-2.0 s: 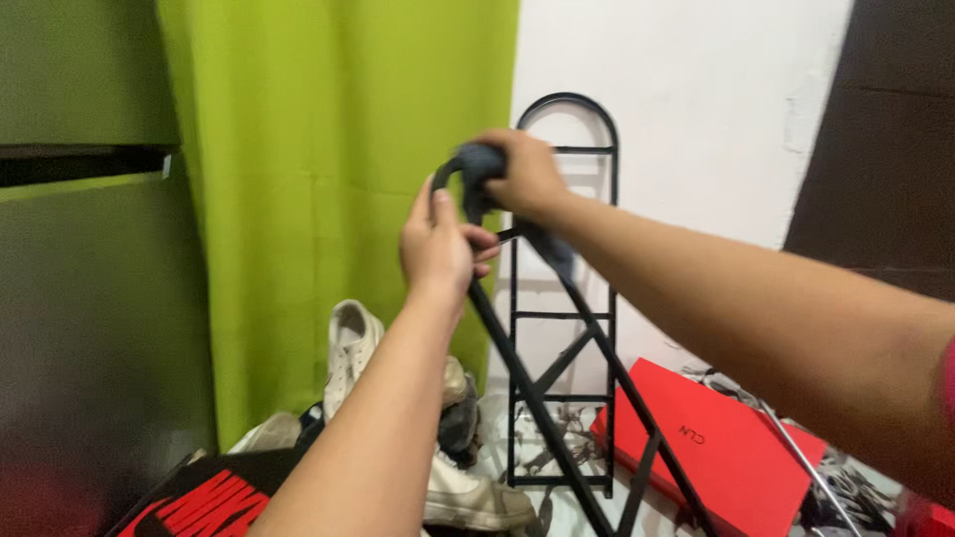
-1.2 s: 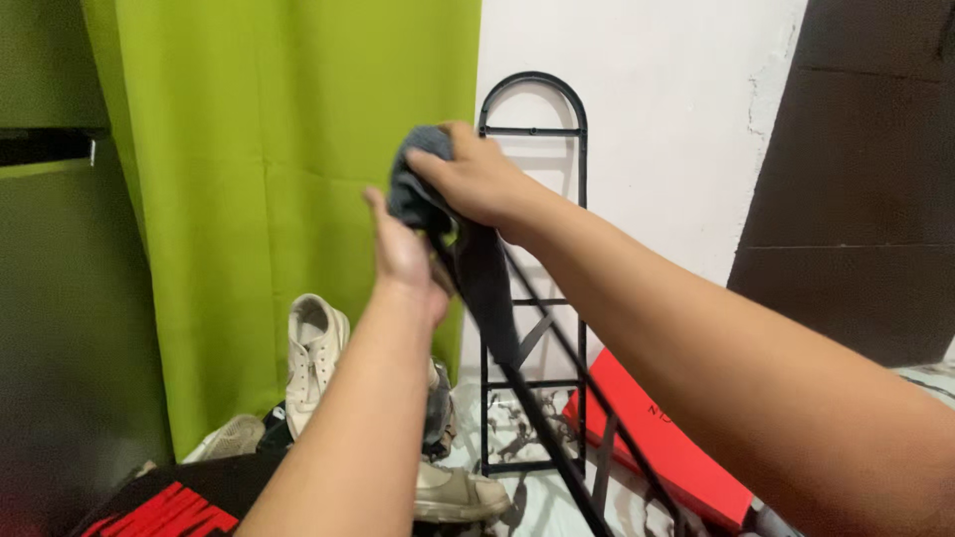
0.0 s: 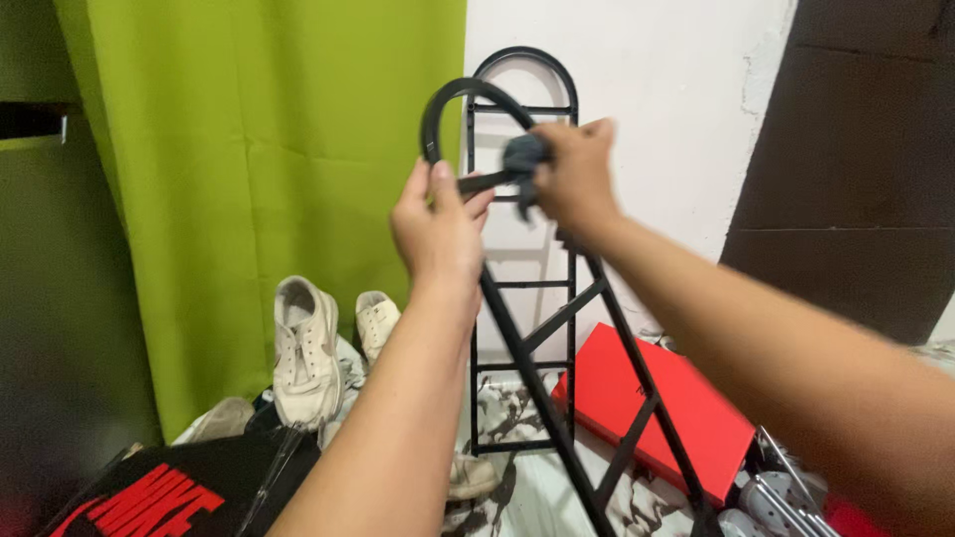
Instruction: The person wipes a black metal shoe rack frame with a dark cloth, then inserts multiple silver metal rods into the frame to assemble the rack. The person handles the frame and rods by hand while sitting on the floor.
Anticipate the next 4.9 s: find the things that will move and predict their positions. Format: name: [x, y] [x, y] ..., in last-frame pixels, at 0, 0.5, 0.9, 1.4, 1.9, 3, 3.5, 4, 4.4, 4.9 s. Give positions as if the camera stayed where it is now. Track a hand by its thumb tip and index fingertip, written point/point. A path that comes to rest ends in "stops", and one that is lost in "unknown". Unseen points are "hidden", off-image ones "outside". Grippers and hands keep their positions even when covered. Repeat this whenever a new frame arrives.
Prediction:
black arched shoe rack frame: [561, 318] [520, 343] [498, 339] [447, 380] [442, 392] [443, 403] [440, 435] [486, 466] [492, 449] [460, 441]
dark gray cloth: [525, 164] [572, 310] [532, 420] [614, 404] [575, 393] [587, 421] [622, 469] [612, 451] [518, 376] [464, 328]
left hand: [445, 162]/[438, 149] [415, 219]/[420, 218] [444, 219]/[465, 228] [498, 250]/[459, 305] [510, 278]/[470, 317] [493, 285]/[454, 326] [487, 304]/[453, 327] [483, 355]/[487, 357] [466, 329]/[451, 316] [291, 265]/[295, 266]
right hand: [550, 163]/[529, 138] [584, 285]/[564, 284] [546, 443]/[536, 398] [632, 384]/[609, 378] [611, 388]/[590, 360] [620, 415]/[595, 384] [627, 453]/[610, 419] [610, 420]/[588, 408] [504, 336]/[491, 330] [453, 289]/[445, 288]

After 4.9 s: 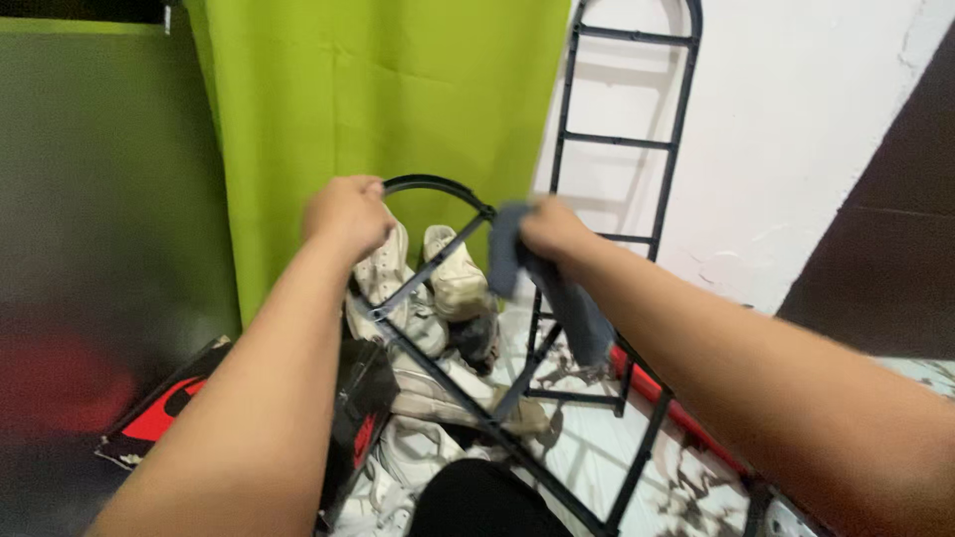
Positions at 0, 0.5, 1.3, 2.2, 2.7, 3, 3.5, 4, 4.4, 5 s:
black arched shoe rack frame: [522, 380] [546, 353] [579, 402] [587, 351] [572, 352] [585, 325] [598, 350] [576, 388] [572, 400] [597, 336]
dark gray cloth: [537, 272] [473, 200] [451, 249] [573, 387] [590, 390] [567, 293] [581, 296] [675, 387] [656, 480] [639, 379]
left hand: [379, 183]/[381, 186] [371, 132]/[408, 159] [420, 168]/[452, 192] [455, 193]/[496, 214] [499, 268]/[500, 255] [524, 273]/[542, 292] [553, 297]/[574, 299] [610, 369]/[618, 357] [582, 398]/[569, 402] [641, 433]/[639, 387]
right hand: [532, 230]/[522, 228] [439, 159]/[438, 140] [452, 256]/[455, 206] [572, 399]/[574, 360] [574, 387]/[575, 355] [549, 303]/[574, 267] [569, 272]/[586, 257] [658, 348]/[645, 340] [650, 418]/[640, 416] [634, 364]/[623, 345]

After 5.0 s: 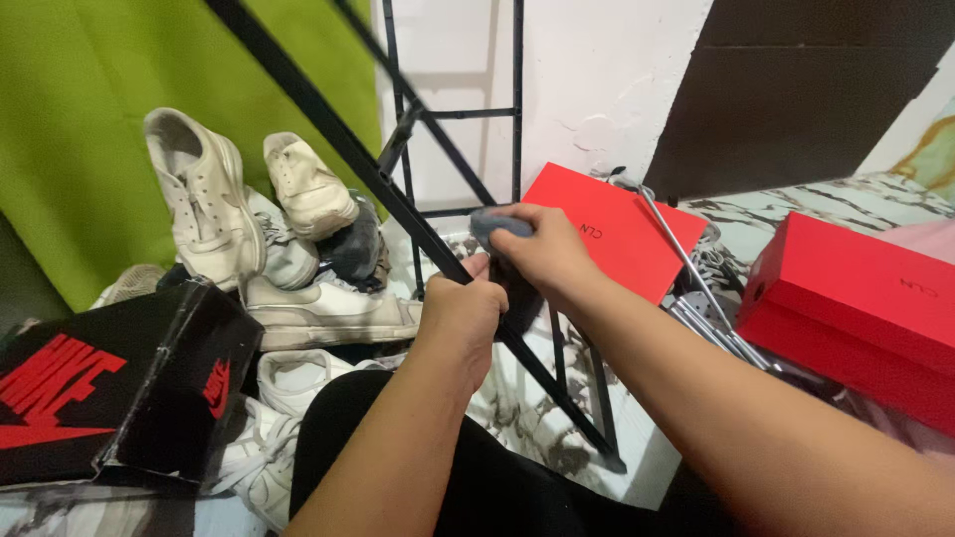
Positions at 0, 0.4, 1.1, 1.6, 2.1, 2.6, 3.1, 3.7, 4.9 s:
black arched shoe rack frame: [455, 216] [455, 201] [457, 197] [489, 217] [480, 250] [491, 210] [457, 196] [470, 182] [438, 189]
dark gray cloth: [504, 251] [530, 260] [515, 241] [571, 309] [552, 345] [526, 334] [522, 297] [550, 265] [609, 369]
left hand: [507, 300]/[505, 259] [502, 278]/[493, 229] [501, 285]/[493, 220] [497, 254]/[461, 215] [544, 342]/[513, 296] [514, 361]/[512, 357] [522, 346]/[510, 341] [540, 321]/[540, 312] [540, 284]/[538, 281]
right hand: [496, 237]/[485, 221] [500, 218]/[482, 209] [508, 193]/[510, 182] [577, 261]/[587, 251] [542, 320]/[544, 302] [509, 339]/[512, 322] [519, 284]/[530, 270] [552, 244]/[564, 227] [609, 303]/[591, 316]

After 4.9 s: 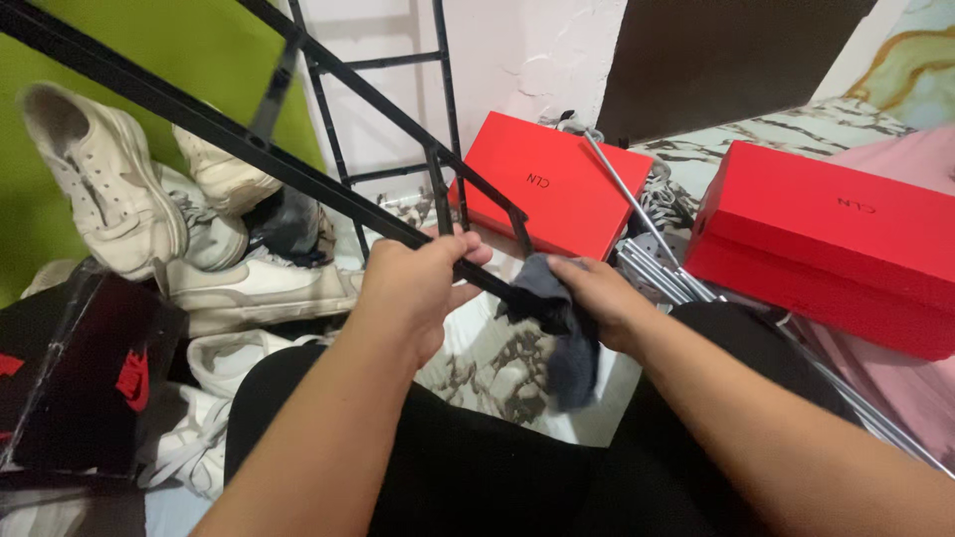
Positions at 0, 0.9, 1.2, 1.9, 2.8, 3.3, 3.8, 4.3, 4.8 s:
black arched shoe rack frame: [351, 149] [406, 95] [424, 99] [517, 82] [506, 76] [489, 58] [485, 58] [530, 79] [540, 76]
dark gray cloth: [555, 321] [552, 290] [552, 326] [588, 225] [568, 152] [567, 100] [582, 62] outside outside
left hand: [465, 239]/[463, 236] [424, 216]/[446, 258] [420, 217]/[431, 257] [451, 224]/[454, 230] outside/[427, 43] [382, 20]/[421, 100] outside outside/[452, 39] outside/[489, 20]
right hand: [550, 254]/[534, 270] [536, 236]/[541, 242] [546, 260]/[535, 271] [610, 136]/[594, 164] [591, 57]/[581, 92] outside/[573, 11] outside outside [501, 5]/outside

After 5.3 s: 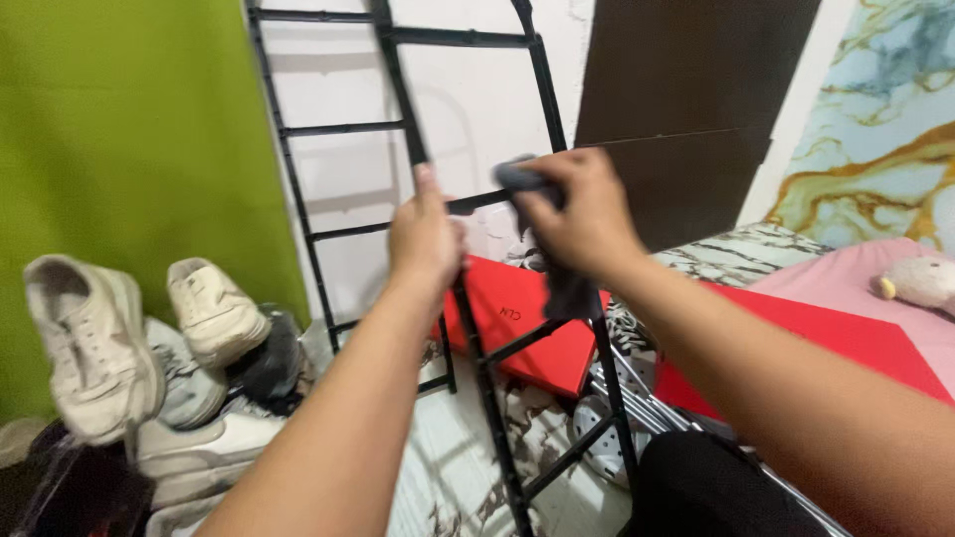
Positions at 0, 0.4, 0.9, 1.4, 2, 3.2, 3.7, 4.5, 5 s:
black arched shoe rack frame: [507, 261] [505, 265] [505, 272] [518, 272] [516, 276] [528, 264] [528, 264] [527, 287] [514, 276]
dark gray cloth: [545, 216] [503, 214] [505, 205] [491, 225] [523, 213] [509, 301] [521, 288] [513, 443] [534, 435]
left hand: [419, 166]/[458, 212] [426, 180]/[467, 217] [435, 178]/[475, 220] [430, 179]/[473, 209] [432, 180]/[470, 224] [446, 207]/[464, 207] [461, 205]/[492, 223] [491, 311]/[514, 310] [499, 321]/[520, 323]
right hand: [528, 201]/[528, 169] [510, 243]/[521, 207] [501, 218]/[500, 182] [483, 251]/[464, 215] [513, 227]/[500, 189] [477, 196]/[470, 213] [512, 192]/[509, 202] [517, 368]/[498, 377] [534, 332]/[529, 336]

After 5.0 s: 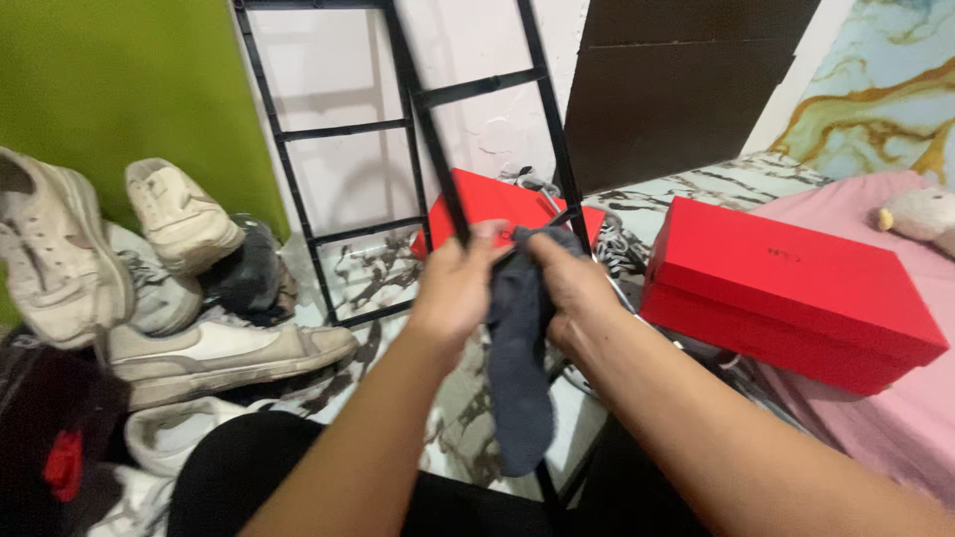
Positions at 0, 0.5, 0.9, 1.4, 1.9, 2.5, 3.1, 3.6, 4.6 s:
black arched shoe rack frame: [504, 179] [475, 185] [491, 194] [499, 200] [454, 218] [480, 208] [511, 207] [511, 207] [520, 214]
dark gray cloth: [518, 343] [504, 338] [497, 444] [479, 431] [493, 428] [492, 326] [487, 273] [490, 290] [499, 315]
left hand: [486, 226]/[508, 231] [435, 197]/[449, 172] [450, 207]/[457, 192] [474, 314]/[484, 311] [481, 330]/[489, 305] [400, 207]/[449, 201] [434, 211]/[487, 210] [440, 202]/[494, 195] [445, 220]/[502, 216]
right hand: [522, 241]/[517, 247] [523, 255]/[513, 261] [486, 366]/[477, 368] [480, 348]/[472, 350] [492, 351]/[488, 352] [479, 306]/[475, 289] [473, 269]/[478, 250] [469, 296]/[489, 276] [482, 301]/[503, 271]

